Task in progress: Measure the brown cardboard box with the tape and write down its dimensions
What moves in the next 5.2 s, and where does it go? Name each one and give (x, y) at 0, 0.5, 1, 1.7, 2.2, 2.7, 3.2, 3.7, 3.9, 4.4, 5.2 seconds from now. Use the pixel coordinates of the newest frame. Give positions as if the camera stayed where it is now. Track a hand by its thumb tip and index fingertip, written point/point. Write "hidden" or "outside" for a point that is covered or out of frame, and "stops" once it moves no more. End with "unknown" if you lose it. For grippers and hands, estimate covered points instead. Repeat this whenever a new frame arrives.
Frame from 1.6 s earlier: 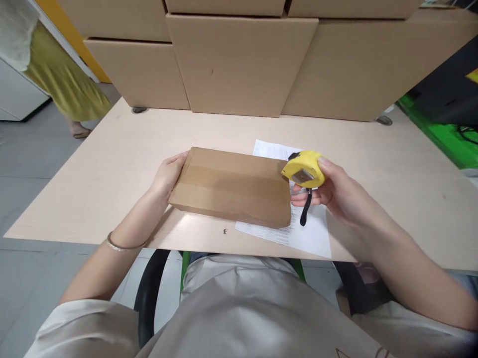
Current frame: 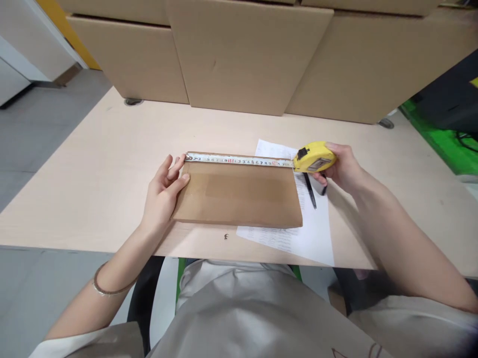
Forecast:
yellow tape measure: (314, 158) (315, 156) (223, 163) (253, 186) stops
black pen: (310, 190) (310, 190) (310, 190) (310, 190) (311, 168) (351, 167) (350, 172) (350, 173) (352, 174) stops
white printed paper sheet: (305, 210) (305, 210) (305, 210) (305, 210) (305, 197) stops
left hand: (188, 173)/(175, 150) (189, 174)/(168, 146) (192, 180)/(176, 150) (196, 182)/(190, 160) stops
right hand: (315, 147)/(307, 160) (314, 144)/(308, 162) (215, 173)/(224, 155) (305, 163)/(309, 171) (304, 167)/(308, 178) (308, 177)/(316, 184) (300, 187)/(316, 190) stops

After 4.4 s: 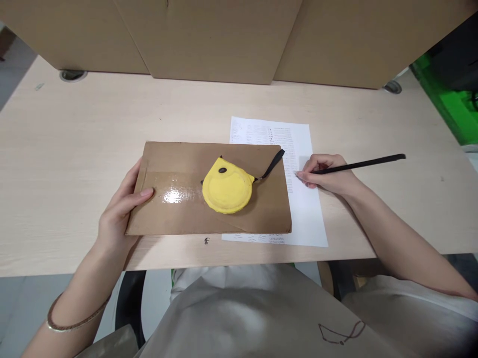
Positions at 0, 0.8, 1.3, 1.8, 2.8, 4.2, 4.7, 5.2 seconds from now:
flat brown cardboard box: (211, 188) (211, 188) (211, 188) (211, 188) (209, 187) (225, 172) (230, 179) (231, 172)
yellow tape measure: (227, 186) (227, 186) (227, 186) (227, 186) (227, 187) (249, 78) (179, 35) (257, 45)
black pen: (353, 165) (355, 165) (356, 164) (357, 163) hidden hidden (291, 168) (291, 168)
left hand: (156, 184)/(153, 155) (155, 185)/(152, 155) (156, 184)/(151, 156) (155, 186)/(150, 156) (152, 183)/(154, 157) (240, 275)/(202, 203) (203, 116)/(148, 56) (197, 123)/(147, 57)
right hand: (290, 177)/(310, 177) (289, 178)/(311, 177) (288, 178)/(311, 177) (289, 176)/(313, 176) (213, 207)/(242, 176) (247, 24)/(225, 79) outside/(175, 50) outside/(242, 50)

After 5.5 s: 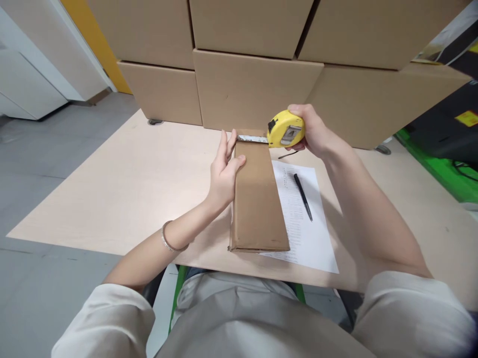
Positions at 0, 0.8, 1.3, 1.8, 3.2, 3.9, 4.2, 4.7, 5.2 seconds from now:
flat brown cardboard box: (258, 194) (212, 193) (255, 207) (247, 214) (250, 207) (251, 205) (249, 196) (246, 203) (247, 210)
yellow tape measure: (286, 129) (312, 126) (291, 142) (225, 157) (265, 158) (281, 128) (339, 150) (323, 189) (199, 164)
left hand: (242, 157)/(224, 123) (213, 160)/(205, 138) (236, 183)/(236, 165) (229, 175)/(209, 154) (230, 175)/(208, 153) (213, 238)/(201, 219) unknown
right hand: (284, 103)/(282, 128) (328, 91)/(312, 121) (297, 114)/(287, 137) (215, 133)/(230, 155) (258, 138)/(266, 160) (289, 105)/(277, 134) (359, 128)/(326, 144) (331, 173)/(320, 181) (178, 148)/(191, 159)

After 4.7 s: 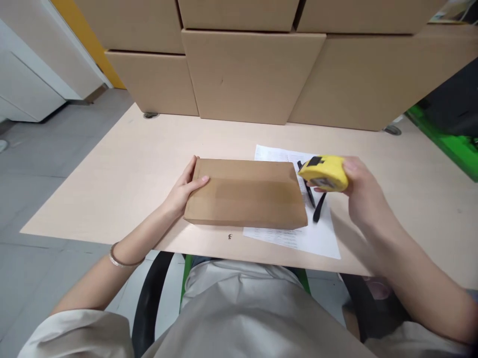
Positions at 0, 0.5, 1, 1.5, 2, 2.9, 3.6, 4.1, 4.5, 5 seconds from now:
yellow tape measure: (324, 173) (194, 155) (277, 151) (314, 162) (262, 148) (266, 176) stops
black pen: (307, 186) (307, 186) (307, 186) (307, 186) (307, 186) (306, 181) (362, 190) stops
white printed paper sheet: (310, 213) (310, 213) (310, 213) (310, 213) (310, 213) (309, 207) (311, 203) stops
left hand: (212, 175)/(201, 155) (205, 172)/(177, 151) (203, 172)/(187, 157) (202, 170)/(190, 156) (207, 180)/(190, 155) (212, 183)/(198, 159) stops
right hand: (332, 156)/(321, 165) (170, 138)/(187, 151) (268, 135)/(271, 154) (315, 144)/(309, 162) (262, 127)/(270, 147) (307, 181)/(315, 196) (304, 193)/(321, 194) stops

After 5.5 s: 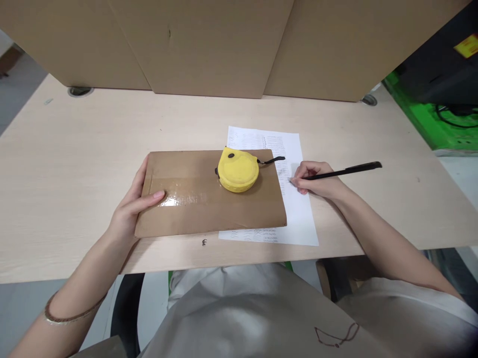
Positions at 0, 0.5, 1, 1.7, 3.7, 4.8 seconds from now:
flat brown cardboard box: (211, 193) (212, 193) (212, 192) (212, 192) (198, 167) (227, 172)
yellow tape measure: (238, 170) (238, 170) (238, 170) (238, 170) (261, 66) (255, 67)
black pen: (338, 173) (339, 173) (339, 172) (336, 163) (269, 187) (269, 187)
right hand: (282, 184)/(302, 182) (283, 184)/(302, 182) (283, 185)/(303, 183) (283, 178)/(307, 181) (215, 49)/(227, 80) (231, 26)/(241, 76)

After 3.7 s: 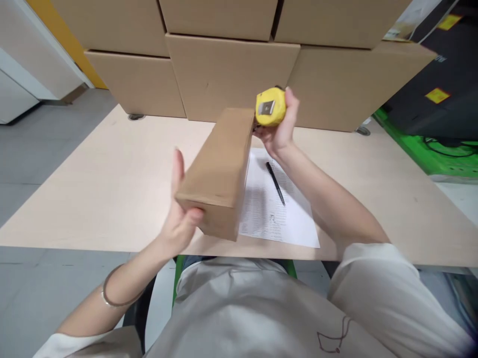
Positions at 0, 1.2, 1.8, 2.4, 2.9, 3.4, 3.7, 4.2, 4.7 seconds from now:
flat brown cardboard box: (220, 171) (243, 176) (239, 177) (206, 182) (238, 192) stops
yellow tape measure: (270, 106) (269, 107) (267, 110) (291, 104) (261, 132) (215, 146) (260, 147) (285, 154) (284, 155)
right hand: (243, 98)/(247, 113) (253, 85)/(258, 111) (255, 88)/(257, 110) (286, 84)/(287, 101) (248, 108)/(254, 131) (188, 122)/(211, 149) (243, 131)/(254, 149) (275, 141)/(278, 157) (272, 141)/(277, 159)

